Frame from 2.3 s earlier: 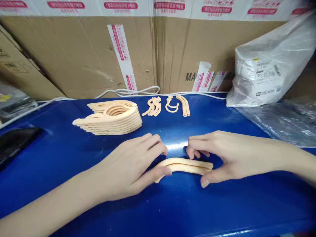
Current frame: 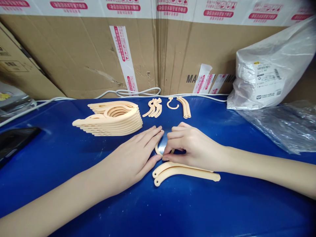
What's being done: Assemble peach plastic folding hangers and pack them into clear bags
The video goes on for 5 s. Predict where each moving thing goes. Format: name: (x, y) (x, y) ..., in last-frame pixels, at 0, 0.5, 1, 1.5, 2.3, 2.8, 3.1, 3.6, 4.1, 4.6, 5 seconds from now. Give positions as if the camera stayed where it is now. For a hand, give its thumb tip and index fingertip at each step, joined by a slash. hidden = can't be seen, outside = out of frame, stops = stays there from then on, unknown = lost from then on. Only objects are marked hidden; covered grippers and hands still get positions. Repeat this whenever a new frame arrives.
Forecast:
short notched peach hanger extension: (159, 110) (159, 110) (163, 103) (169, 103) (176, 101) (186, 99) (198, 116) (197, 126) (198, 127) (198, 140) (196, 142)
short notched peach hanger extension: (156, 111) (156, 111) (160, 102) hidden hidden hidden (196, 142) (196, 142) (196, 142) (196, 142) (195, 146)
left hand: (161, 155)/(163, 134) (167, 143)/(169, 121) (169, 116)/(161, 119) (167, 109)/(165, 104) (165, 109)/(166, 103) (168, 106)/(172, 108) (184, 128)/(186, 134) (182, 133)/(186, 137) (180, 137)/(182, 130) (178, 141)/(184, 139) (180, 143)/(183, 149)
right hand: (162, 158)/(167, 158) (191, 139)/(192, 142) (201, 136)/(200, 138) (202, 138)/(201, 140) (203, 138)/(201, 140) (206, 130)/(203, 131) (206, 130)/(207, 116) (209, 125)/(208, 126) (215, 125)/(212, 126) (217, 144)/(210, 144) (213, 144)/(207, 145)

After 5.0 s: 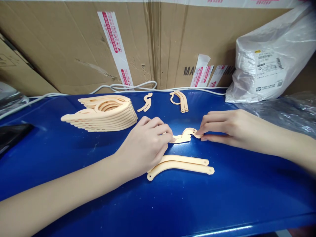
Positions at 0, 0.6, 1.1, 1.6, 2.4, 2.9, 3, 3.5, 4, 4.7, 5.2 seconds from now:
peach plastic hanger hook: (149, 142) (149, 142) (149, 142) (149, 142) (148, 135) (151, 136) (154, 138) (173, 156) (200, 143) (215, 121) (200, 136)
short notched peach hanger extension: (185, 136) (185, 128) (184, 128) (183, 127) (181, 128) stops
short notched peach hanger extension: (185, 140) (185, 132) (184, 131) (183, 131) (181, 132) stops
left hand: (168, 137)/(173, 143) (160, 136)/(176, 134) (153, 136)/(176, 133) (154, 131)/(175, 127) (143, 149)/(155, 148) (151, 165)/(169, 153) (154, 169)/(175, 156) (164, 199)/(190, 196) (161, 181)/(176, 146) (158, 186)/(153, 182) (160, 178)/(162, 170)
right hand: (203, 137)/(198, 138) (201, 130)/(200, 133) (199, 130)/(198, 131) (200, 127)/(198, 127) (198, 137)/(192, 136) (194, 142)/(182, 137) (195, 147)/(181, 142) (198, 169)/(181, 162) (205, 141)/(194, 142) (199, 130)/(189, 131) (201, 135)/(190, 138)

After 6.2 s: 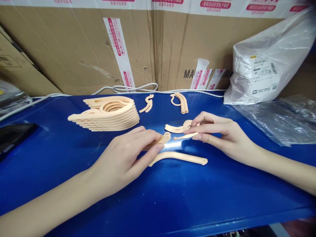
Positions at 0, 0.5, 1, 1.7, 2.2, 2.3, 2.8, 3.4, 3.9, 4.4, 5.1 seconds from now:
peach plastic hanger hook: (189, 136) (195, 126) (196, 120) (193, 121) (194, 122) (194, 122) (192, 124) (193, 125) (196, 128) (197, 125) (193, 128)
long curved peach hanger arm: (156, 143) (162, 145) (164, 148) (166, 146) (167, 144) (167, 144) (168, 147) (169, 148) (170, 149) (167, 145) (167, 148)
left hand: (162, 146)/(161, 148) (167, 150)/(163, 155) (166, 152)/(174, 151) (168, 150)/(175, 146) (167, 147)/(176, 144) (167, 148)/(177, 143) (166, 150)/(178, 144) (164, 150)/(177, 144) (163, 152)/(178, 145) (165, 148)/(173, 142) (165, 152)/(173, 147)
right hand: (195, 138)/(185, 137) (187, 139)/(188, 136) (189, 132)/(186, 117) (188, 133)/(184, 120) (188, 133)/(188, 123) (189, 132)/(187, 122) (188, 134)/(182, 119) (187, 134)/(184, 120) (187, 137)/(183, 115) (190, 133)/(185, 113) (188, 138)/(184, 118)

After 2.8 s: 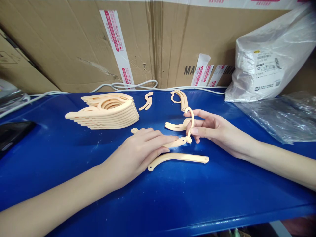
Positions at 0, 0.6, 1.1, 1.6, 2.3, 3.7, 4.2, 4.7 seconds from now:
peach plastic hanger hook: (193, 120) (194, 122) (197, 124) (198, 121) (194, 125) (196, 125) (196, 127) (192, 127)
long curved peach hanger arm: (168, 145) (169, 146) (170, 147) (166, 142) (167, 146) (169, 145) (168, 145) (161, 147)
left hand: (165, 147)/(178, 142) (163, 148)/(177, 141) (163, 150)/(178, 143) (165, 145)/(172, 140) (165, 150)/(172, 144) (159, 148)/(174, 142) (158, 148)/(172, 142) (163, 152)/(170, 143)
right hand: (188, 131)/(183, 116) (188, 131)/(184, 116) (187, 134)/(183, 111) (190, 130)/(186, 109) (188, 136)/(184, 115) (186, 134)/(184, 115) (186, 136)/(185, 117) (188, 150)/(183, 115)

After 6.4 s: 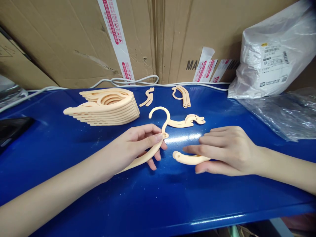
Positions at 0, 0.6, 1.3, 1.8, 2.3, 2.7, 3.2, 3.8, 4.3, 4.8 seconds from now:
peach plastic hanger hook: (168, 117) (170, 117) (175, 121) (175, 122) (177, 119) (173, 118) (176, 120) (179, 126) (178, 124) (175, 120)
long curved peach hanger arm: (144, 159) (145, 159) (146, 162) (144, 167) (146, 162) (147, 159) (144, 159) (142, 163) stops
long curved peach hanger arm: (197, 159) (191, 149) (191, 147) (190, 149) (188, 150) stops
left hand: (168, 137)/(166, 144) (170, 135)/(170, 143) (172, 137)/(176, 139) (173, 140)/(174, 143) (174, 139)/(172, 145) (179, 139)/(169, 145) (172, 137)/(173, 142) (175, 143)/(174, 146) (176, 143)/(168, 148) (177, 139)/(167, 145)
right hand: (196, 170)/(187, 152) (191, 154)/(192, 151) (189, 150)/(186, 141) (188, 151)/(184, 140) (190, 154)/(183, 145) (189, 155)/(180, 147) (189, 151)/(185, 143) (188, 153)/(181, 144) (187, 155)/(181, 146) (187, 155)/(180, 147)

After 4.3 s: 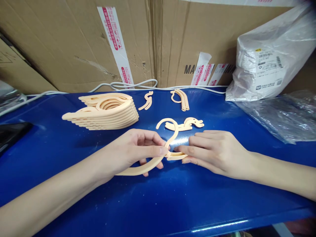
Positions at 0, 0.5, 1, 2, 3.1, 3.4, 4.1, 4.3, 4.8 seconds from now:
peach plastic hanger hook: (176, 130) (173, 126) (176, 128) (172, 124) (173, 128) (173, 130) (173, 129) (174, 129) (176, 128)
long curved peach hanger arm: (185, 156) (185, 155) (185, 156) (187, 149) (185, 153) (184, 156) (185, 158) stops
left hand: (174, 149)/(167, 154) (175, 145)/(166, 151) (171, 146)/(168, 152) (168, 141)/(169, 145) (174, 145)/(167, 150) (174, 150)/(165, 152) (174, 149)/(162, 154) stops
right hand: (185, 161)/(179, 151) (186, 161)/(179, 152) (186, 162)/(177, 152) (186, 154)/(179, 144) (185, 157)/(180, 147) (184, 159)/(179, 150) (185, 164)/(175, 155) stops

